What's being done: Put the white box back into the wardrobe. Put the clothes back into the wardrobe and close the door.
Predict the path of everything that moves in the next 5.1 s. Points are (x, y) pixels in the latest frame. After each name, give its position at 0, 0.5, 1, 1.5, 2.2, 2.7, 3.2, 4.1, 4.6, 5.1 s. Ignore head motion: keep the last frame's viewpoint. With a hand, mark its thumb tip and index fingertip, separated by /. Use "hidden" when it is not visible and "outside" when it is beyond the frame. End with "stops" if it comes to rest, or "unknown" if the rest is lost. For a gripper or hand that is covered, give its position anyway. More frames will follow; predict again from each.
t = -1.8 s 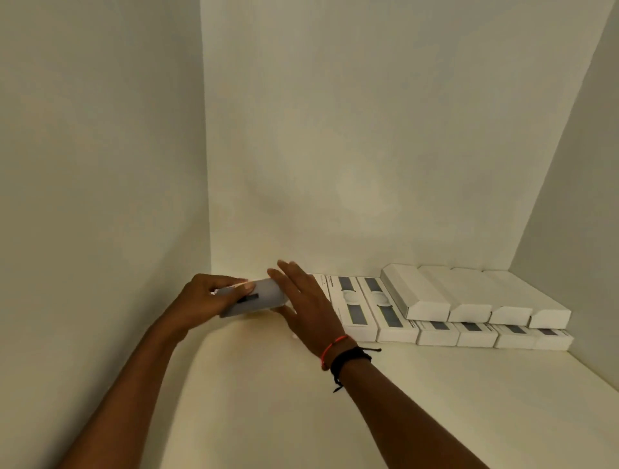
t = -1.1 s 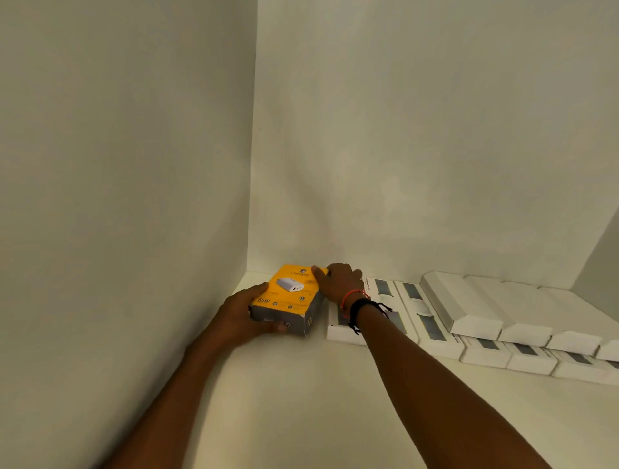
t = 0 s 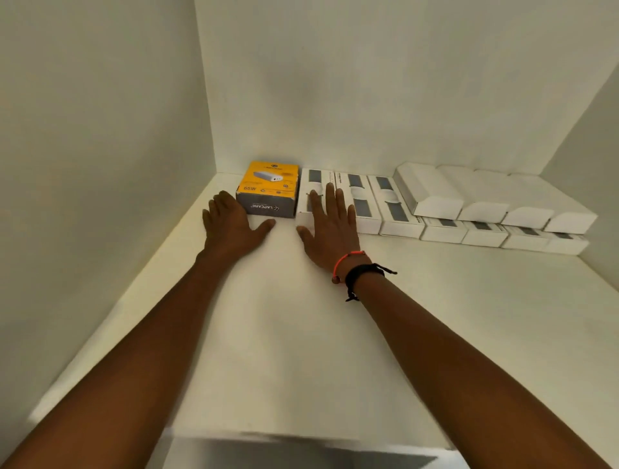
left hand: (273, 221)/(223, 198) (295, 290)/(273, 282) outside unknown
right hand: (302, 224)/(317, 189) (327, 297)/(338, 258) outside/(360, 428) unknown

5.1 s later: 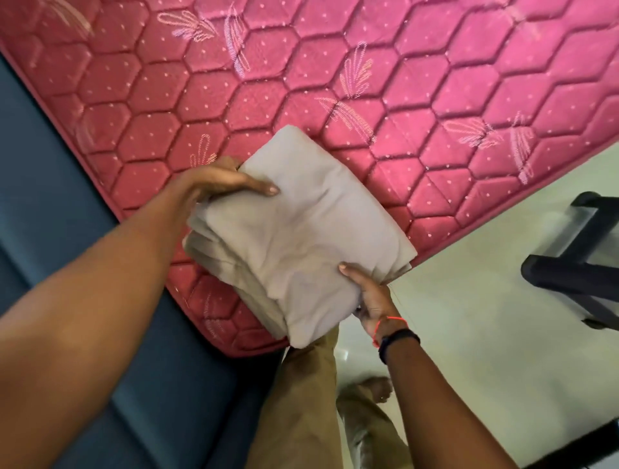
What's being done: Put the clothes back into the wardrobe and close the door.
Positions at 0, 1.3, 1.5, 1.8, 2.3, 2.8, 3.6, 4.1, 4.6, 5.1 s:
folded beige cloth: (300, 237) outside outside outside outside outside outside outside outside outside
left hand: (278, 193)/(260, 189) outside outside outside outside outside outside outside outside outside
right hand: (337, 271)/(342, 267) outside outside outside outside outside outside outside outside outside

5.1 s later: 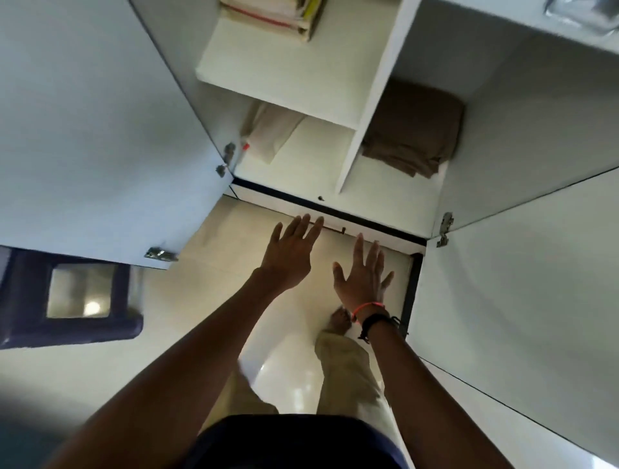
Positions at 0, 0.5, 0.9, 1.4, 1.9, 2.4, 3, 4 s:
light wood wardrobe door with black handle: (92, 145) (92, 145) (92, 145) outside outside outside hidden outside
light wood wardrobe door with lock: (532, 300) (532, 300) (532, 300) (532, 300) hidden hidden hidden outside
left hand: (304, 246)/(318, 211) (15, 272)/outside outside unknown
right hand: (336, 262)/(363, 234) (135, 301)/(181, 252) outside/(3, 263) unknown

